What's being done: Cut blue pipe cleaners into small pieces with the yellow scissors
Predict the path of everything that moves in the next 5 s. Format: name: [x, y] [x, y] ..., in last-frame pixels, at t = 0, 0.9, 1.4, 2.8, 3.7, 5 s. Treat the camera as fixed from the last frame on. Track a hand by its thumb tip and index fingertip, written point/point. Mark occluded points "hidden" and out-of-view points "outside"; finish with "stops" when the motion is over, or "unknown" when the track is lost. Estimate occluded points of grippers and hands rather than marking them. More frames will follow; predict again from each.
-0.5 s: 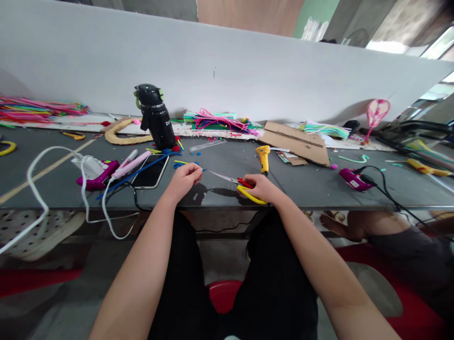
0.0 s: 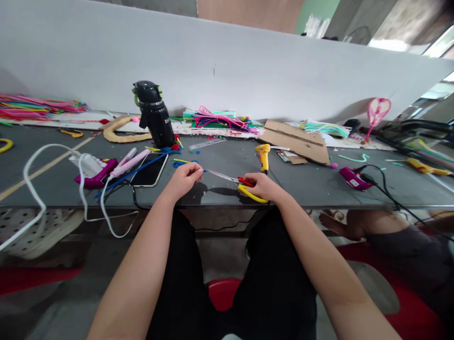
yellow-handled scissors: [242, 186] [242, 185] [242, 186] [243, 184] [239, 184] [248, 178]
left hand: [204, 171]/[201, 177] [205, 171]/[202, 178] [205, 171]/[202, 178] [178, 172]/[177, 177] [186, 148]/[180, 150] [199, 153]/[199, 154]
right hand: [241, 190]/[248, 188] [240, 190]/[246, 189] [239, 191]/[246, 189] [241, 188]/[249, 187] [239, 188]/[249, 187] [255, 185]/[258, 180]

